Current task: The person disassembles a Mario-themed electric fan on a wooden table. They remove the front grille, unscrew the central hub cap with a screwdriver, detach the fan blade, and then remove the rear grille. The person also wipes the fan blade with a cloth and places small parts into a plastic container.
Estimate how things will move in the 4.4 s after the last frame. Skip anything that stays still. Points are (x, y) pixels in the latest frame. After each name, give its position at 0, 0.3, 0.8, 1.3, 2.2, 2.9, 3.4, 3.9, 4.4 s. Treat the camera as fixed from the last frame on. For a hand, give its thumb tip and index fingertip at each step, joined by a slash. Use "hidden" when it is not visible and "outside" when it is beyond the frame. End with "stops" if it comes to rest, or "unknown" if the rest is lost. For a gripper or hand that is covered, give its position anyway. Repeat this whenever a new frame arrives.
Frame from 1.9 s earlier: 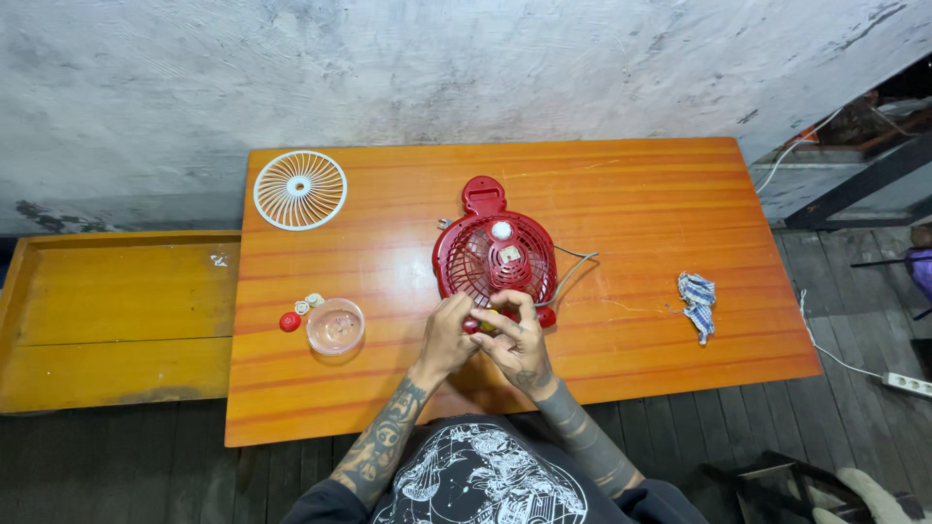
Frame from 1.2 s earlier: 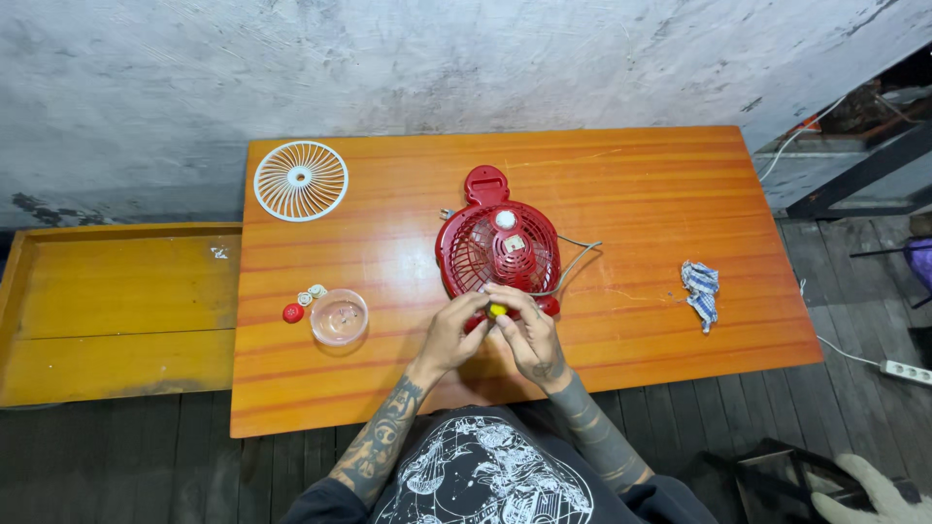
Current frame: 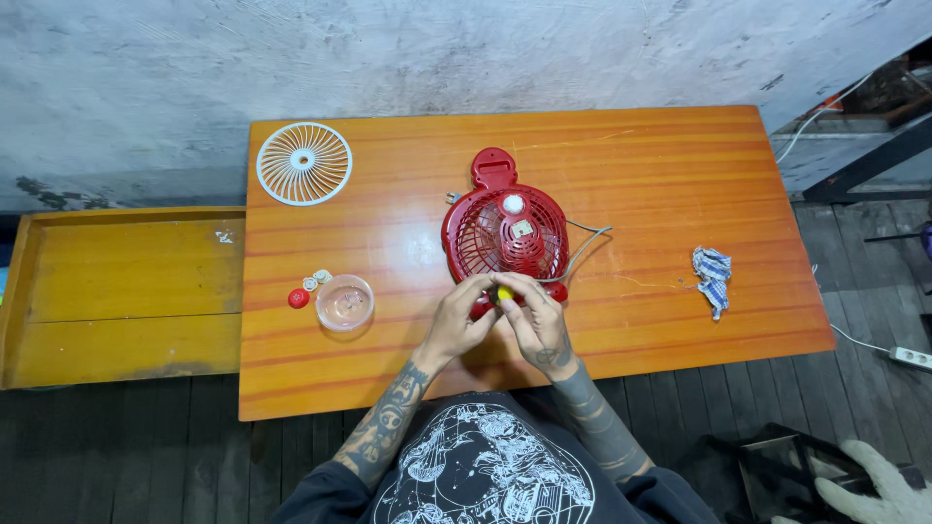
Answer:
yellow and black screwdriver: (501, 294) (497, 303) (500, 300) (501, 294) (502, 298) (492, 311) (484, 296) (537, 289) (528, 326)
left hand: (498, 309)/(494, 282) (497, 308)/(487, 287) (499, 312)/(491, 285) (496, 309)/(493, 285) (498, 310)/(496, 285) (487, 316)/(481, 292) (479, 310)/(472, 289) (441, 321)/(438, 303) (416, 242)/(406, 227)
right hand: (505, 303)/(498, 279) (490, 310)/(489, 284) (499, 307)/(497, 284) (506, 306)/(501, 284) (511, 307)/(501, 282) (484, 315)/(485, 290) (477, 306)/(483, 270) (553, 305)/(560, 269) (500, 324)/(525, 298)

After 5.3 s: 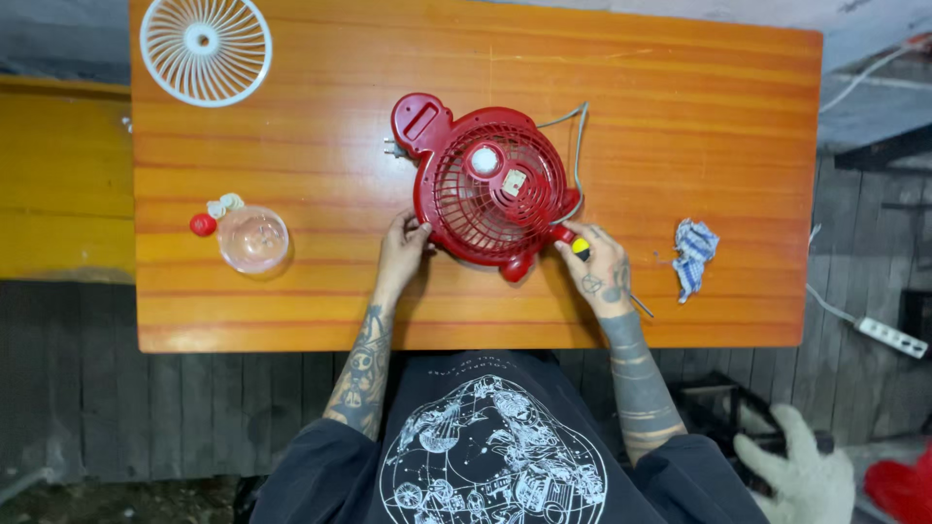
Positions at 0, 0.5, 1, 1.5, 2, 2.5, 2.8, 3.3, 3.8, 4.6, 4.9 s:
red electric fan: (489, 185) (483, 172) (498, 170) (492, 157) (493, 164) (502, 179) (501, 188) (507, 198) stops
yellow and black screwdriver: (585, 255) (603, 200) (563, 232) (537, 236) (505, 250) (503, 264) (506, 251) (503, 253) (503, 246) (504, 239) (502, 235)
left hand: (426, 225)/(423, 210) (441, 242)/(433, 232) (448, 251)/(450, 243) (453, 250)/(452, 240) (451, 248)/(451, 240) (455, 231)/(457, 226) (454, 229)/(457, 224) (453, 244)/(443, 225) (486, 254)/(487, 241) (488, 248)/(483, 238) (484, 252)/(485, 234)
right hand: (557, 243)/(566, 222) (584, 197)/(596, 172) (579, 239)/(589, 220) (546, 253)/(565, 235) (510, 274)/(534, 241) (506, 263)/(505, 242) (505, 256)/(500, 235) (502, 262)/(492, 238) (497, 268)/(508, 237) (496, 261)/(504, 216) (508, 246)/(495, 203)

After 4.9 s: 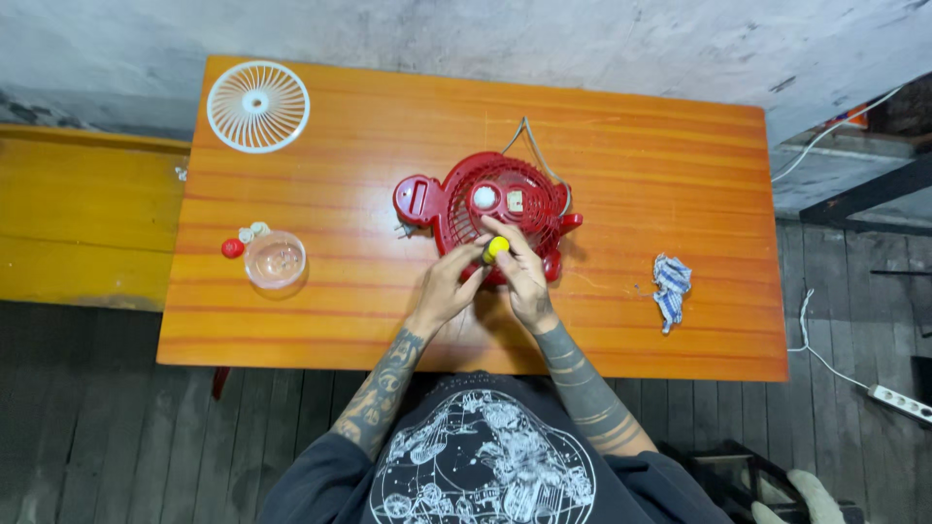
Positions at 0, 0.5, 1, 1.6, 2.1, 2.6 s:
right hand: (499, 252)/(488, 218) (505, 256)/(486, 237) (493, 261)/(495, 221) (491, 263)/(499, 225) (495, 259)/(495, 232) (490, 258)/(489, 234)

